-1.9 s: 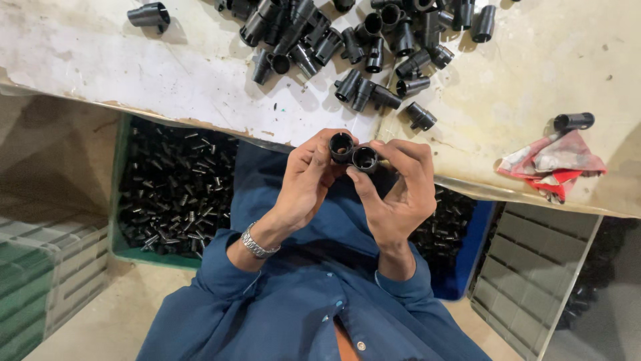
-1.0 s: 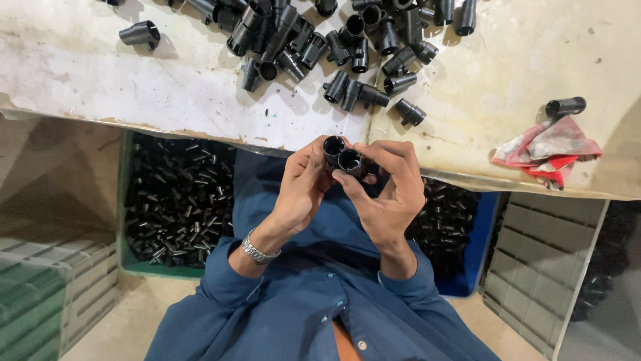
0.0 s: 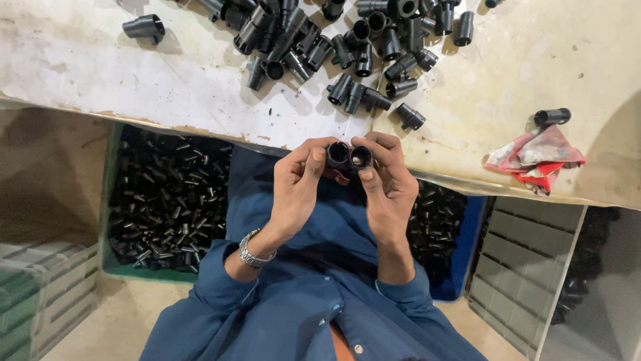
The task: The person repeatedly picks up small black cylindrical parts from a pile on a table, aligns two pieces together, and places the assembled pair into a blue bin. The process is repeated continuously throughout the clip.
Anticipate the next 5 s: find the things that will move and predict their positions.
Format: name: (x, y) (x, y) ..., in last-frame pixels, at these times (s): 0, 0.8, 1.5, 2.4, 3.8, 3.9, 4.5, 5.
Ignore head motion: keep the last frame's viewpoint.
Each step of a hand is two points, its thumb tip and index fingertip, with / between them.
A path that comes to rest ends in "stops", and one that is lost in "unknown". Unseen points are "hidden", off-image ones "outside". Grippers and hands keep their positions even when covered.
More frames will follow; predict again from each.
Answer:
black cylindrical plastic part: (339, 154) (359, 181) (400, 225) hidden hidden hidden hidden hidden
black cylindrical plastic part: (361, 157) (381, 183) (409, 239) hidden hidden hidden hidden hidden
black cylindrical plastic part: hidden hidden hidden hidden (297, 60) (296, 63) (381, 105) (403, 155)
left hand: (317, 151)/(342, 145) (346, 182)/(352, 165) (328, 185)/(331, 187) (267, 133)/(275, 131) (263, 67)/(252, 48) (258, 66)/(251, 53) (308, 86)/(316, 56) (334, 95)/(340, 60)
right hand: (362, 168)/(358, 143) (353, 196)/(361, 168) (408, 233)/(403, 221) (377, 123)/(389, 95) (313, 57)/(280, 32) (310, 69)/(285, 39) (372, 123)/(387, 94) (395, 164)/(412, 138)

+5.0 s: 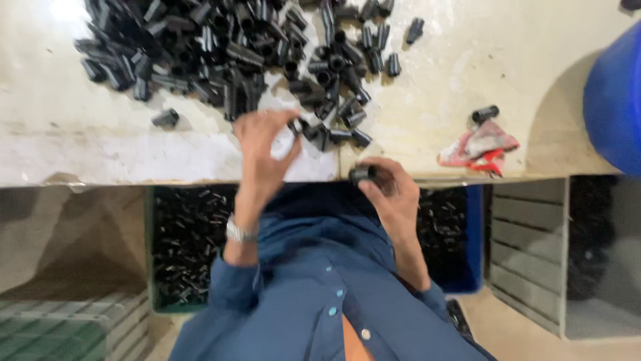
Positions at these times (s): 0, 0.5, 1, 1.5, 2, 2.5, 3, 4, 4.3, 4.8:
black cylindrical plastic part: (364, 173) (338, 179) (343, 191) (348, 188) (343, 193) (337, 201) (342, 195) (456, 250) hidden hidden
black cylindrical plastic part: (297, 125) (320, 176) (325, 184) (323, 184) (326, 182) (322, 188) (320, 186) (442, 241) hidden hidden
left hand: (299, 140)/(296, 116) (317, 192)/(320, 165) (330, 199)/(335, 166) (326, 197)/(328, 161) (320, 188)/(323, 161) (324, 201)/(331, 172) (321, 197)/(325, 170) (398, 254)/(412, 218) (353, 212)/(360, 193) (256, 115)/(239, 82)
right hand: (359, 181)/(367, 159) (328, 196)/(334, 162) (336, 206)/(346, 174) (343, 201)/(344, 173) (340, 208)/(342, 176) (332, 219)/(340, 185) (338, 210)/(340, 181) (435, 250)/(444, 239) (450, 210)/(454, 195) (296, 198)/(288, 178)

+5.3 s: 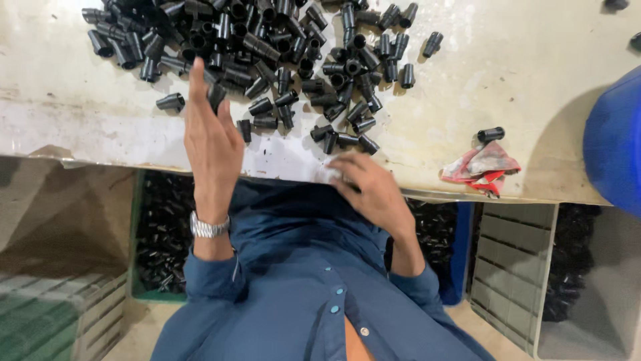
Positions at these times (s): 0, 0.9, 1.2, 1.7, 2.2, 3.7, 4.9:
black cylindrical plastic part: (215, 97) (304, 176) (326, 173) (344, 187) (345, 188) (416, 242) hidden
black cylindrical plastic part: hidden (336, 168) (362, 183) (365, 190) (366, 191) (422, 256) hidden
left hand: (222, 100)/(195, 70) (320, 191)/(303, 157) (331, 187)/(319, 165) (344, 202)/(344, 173) (344, 201)/(350, 174) (367, 254)/(387, 227) (312, 155)/(312, 123)
right hand: (332, 182)/(329, 165) (334, 180)/(337, 149) (357, 194)/(369, 170) (359, 203)/(373, 174) (365, 205)/(370, 176) (408, 249)/(425, 235) (329, 135)/(326, 104)

